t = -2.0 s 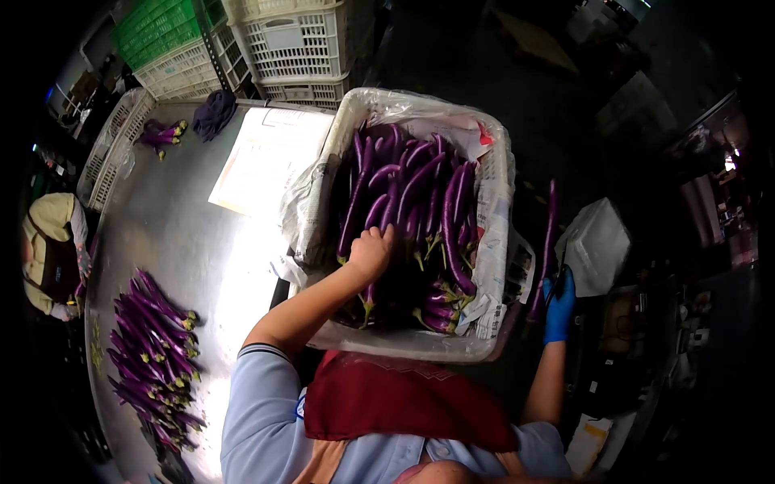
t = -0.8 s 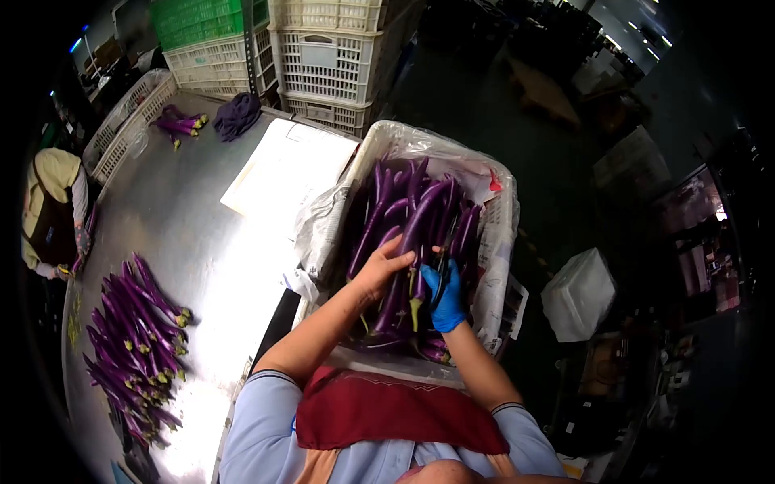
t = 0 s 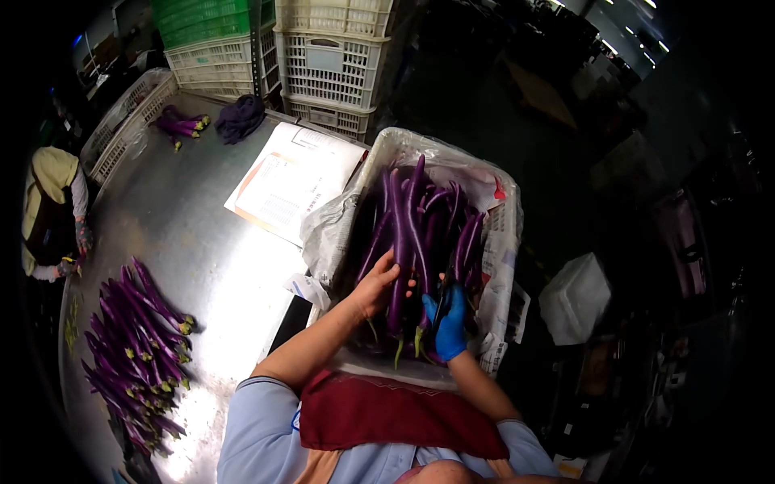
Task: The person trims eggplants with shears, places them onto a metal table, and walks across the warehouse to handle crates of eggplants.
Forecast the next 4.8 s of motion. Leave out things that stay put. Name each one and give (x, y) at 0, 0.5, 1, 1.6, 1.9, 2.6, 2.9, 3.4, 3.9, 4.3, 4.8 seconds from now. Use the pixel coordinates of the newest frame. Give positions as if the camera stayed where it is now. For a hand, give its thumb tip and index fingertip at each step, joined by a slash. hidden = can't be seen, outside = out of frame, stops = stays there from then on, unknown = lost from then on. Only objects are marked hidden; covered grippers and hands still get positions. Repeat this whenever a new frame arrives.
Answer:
black metal shears: (441, 302) (451, 305) (565, 305) (542, 327) (546, 330) (485, 296) (441, 299) (437, 297) (410, 307) (437, 344) (431, 343)
long purple eggplant: (420, 242) (444, 246) (560, 287) hidden hidden hidden hidden hidden hidden hidden hidden
long purple eggplant: (400, 248) (410, 230) (410, 230) hidden hidden hidden hidden hidden hidden hidden hidden
bunch of purple eggplants: hidden hidden hidden (452, 237) (451, 233) (425, 235) (399, 240) (394, 243) (378, 251) (364, 243) (365, 234)
left hand: (399, 266)/(404, 250) (427, 279)/(431, 261) (416, 272)/(422, 244) (458, 240)/(444, 214) (464, 240)/(445, 227) (429, 217)/(439, 220) (402, 242)/(406, 248) (381, 243)/(388, 236) (384, 261)/(388, 237) (356, 249)/(380, 242) (369, 255)/(381, 242)
right hand: (429, 299)/(443, 273) (439, 298)/(452, 279) (550, 313)/(562, 301) (529, 333)/(537, 323) (537, 333)/(542, 325) (473, 289)/(474, 271) (418, 294)/(422, 271) (417, 300)/(426, 272) (395, 313)/(400, 283) (426, 355)/(427, 331) (422, 353)/(420, 332)

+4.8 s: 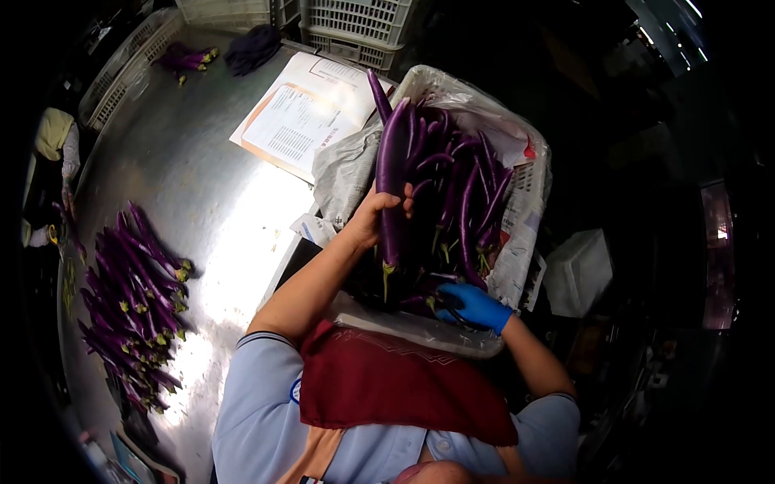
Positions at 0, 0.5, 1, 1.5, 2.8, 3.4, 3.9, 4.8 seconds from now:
black metal shears: (448, 302) (442, 295) (430, 274) (420, 275) (512, 275) (504, 291) (504, 290) (498, 292)
bunch of purple eggplants: (391, 175) (388, 151) (146, 206) (159, 228) stops
bunch of purple eggplants: hidden hidden hidden hidden (499, 197) (499, 197) (499, 197) (466, 216)
left hand: (394, 200)/(407, 186) (401, 208)/(369, 148) (164, 214)/(140, 205) (180, 203)/(173, 193) (474, 234)/(485, 211) (458, 227)/(471, 201) (447, 229)/(463, 197) (470, 230)/(471, 235)
right hand: (438, 313)/(437, 289) (438, 303)/(439, 285) (424, 283)/(427, 264) (413, 285)/(418, 266) (495, 279)/(504, 265) (493, 285)/(500, 270) (494, 285)/(500, 269) (487, 285)/(495, 266)

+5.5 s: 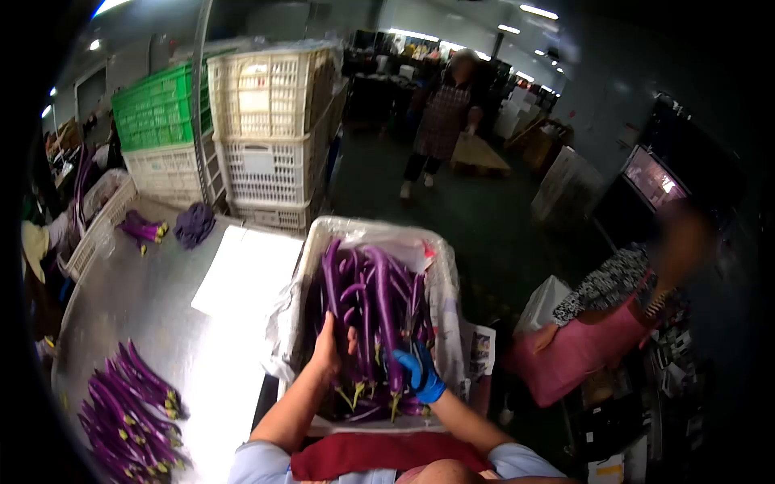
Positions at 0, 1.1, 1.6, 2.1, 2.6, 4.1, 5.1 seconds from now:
black metal shears: (415, 351) (388, 362) (380, 362) (381, 359) (441, 391) (429, 358) (470, 373)
bunch of purple eggplants: (361, 315) (338, 323) (345, 324) (348, 326) (336, 320) (132, 358) (146, 380)
left hand: (334, 313)/(352, 320) (333, 326)/(359, 322) (333, 327)/(360, 319) (349, 327)/(357, 324) (337, 319)/(345, 315) (148, 368)/(131, 356) (291, 355)/(289, 342)
right hand: (399, 356)/(395, 341) (370, 367)/(373, 346) (362, 367)/(366, 344) (369, 366)/(371, 341) (423, 383)/(411, 386) (417, 359)/(415, 346) (465, 366)/(462, 360)

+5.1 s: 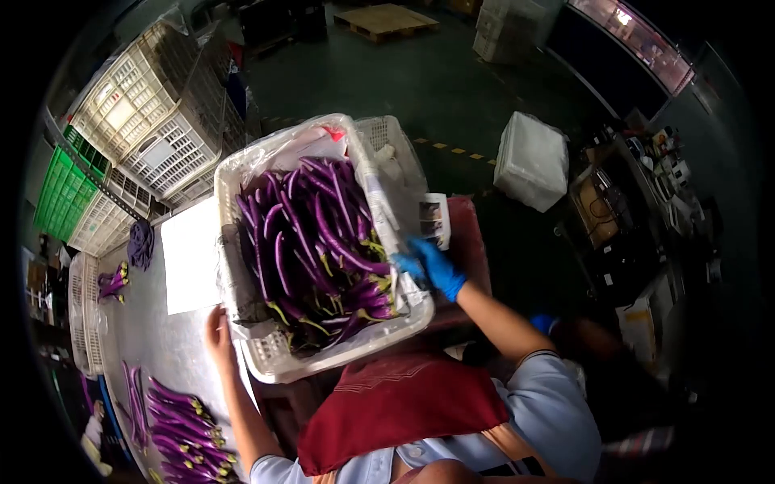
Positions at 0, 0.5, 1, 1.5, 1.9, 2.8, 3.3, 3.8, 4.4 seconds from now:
black metal shears: (412, 260) (359, 312) (218, 382) (222, 370) (222, 370) (222, 370) hidden hidden hidden
left hand: (224, 319)/(219, 307) (332, 305)/(342, 294) (210, 395)/(210, 384) (211, 381)/(216, 378) (214, 368)/(204, 377) (500, 297)/(492, 289) (539, 291)/(527, 288) (553, 237)/(542, 241) (531, 147)/(521, 149)
right hand: (396, 256)/(394, 248) (370, 318)/(342, 295) (356, 296)/(342, 292) (423, 239)/(414, 235) (487, 214)/(485, 224) (535, 220)/(537, 226) (517, 231)/(520, 234) (533, 187)/(533, 187) (515, 148)/(518, 150)

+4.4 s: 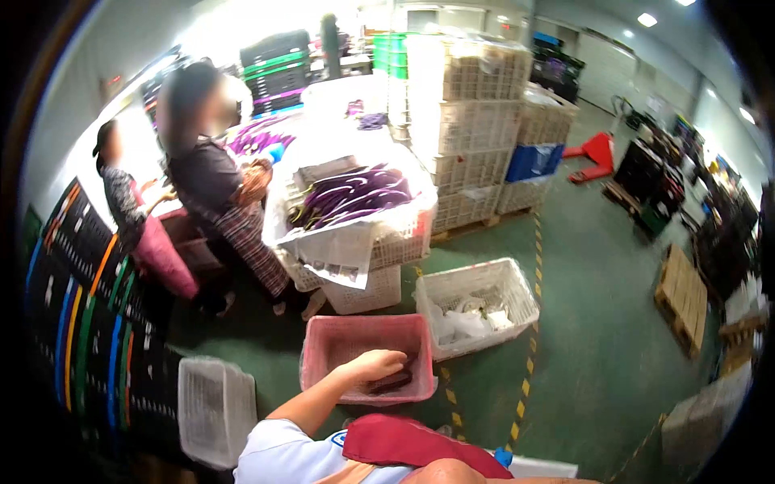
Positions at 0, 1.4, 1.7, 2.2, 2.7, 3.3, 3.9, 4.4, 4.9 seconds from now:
left hand: (398, 367)/(401, 359) (405, 284)/(402, 274) (346, 157)/(351, 156) (566, 324)/(563, 319) (522, 325)/(524, 332) (583, 215)/(583, 219) (583, 198)/(582, 201) (575, 161)/(574, 163) (556, 166)/(556, 168)
right hand: (498, 447)/(496, 451) (496, 409)/(496, 412) (559, 394)/(556, 398) (594, 381)/(592, 385) (613, 305)/(612, 308) (638, 288)/(637, 293) (630, 205)/(630, 208) (615, 201)/(616, 203) (581, 137)/(581, 140)

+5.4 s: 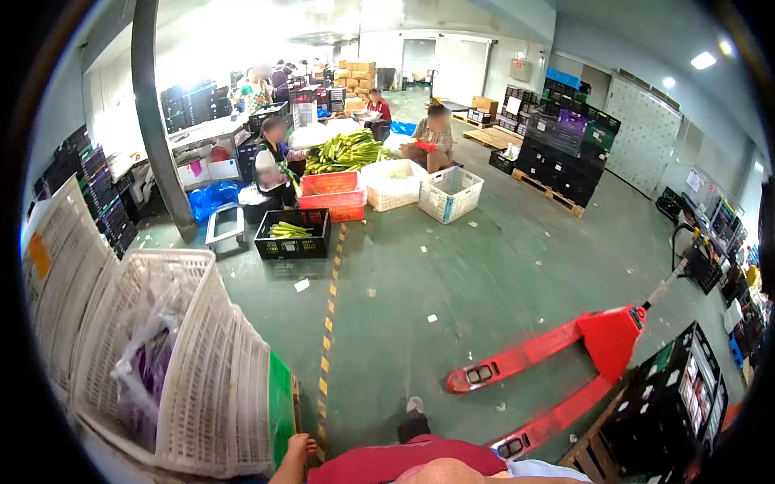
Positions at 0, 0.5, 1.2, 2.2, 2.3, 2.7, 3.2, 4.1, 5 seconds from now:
left hand: (306, 436)/(307, 436) (314, 373)/(317, 375) (282, 262)/(283, 266) unknown
right hand: (471, 460)/(473, 458) (415, 292)/(416, 297) (373, 256)/(376, 260) unknown

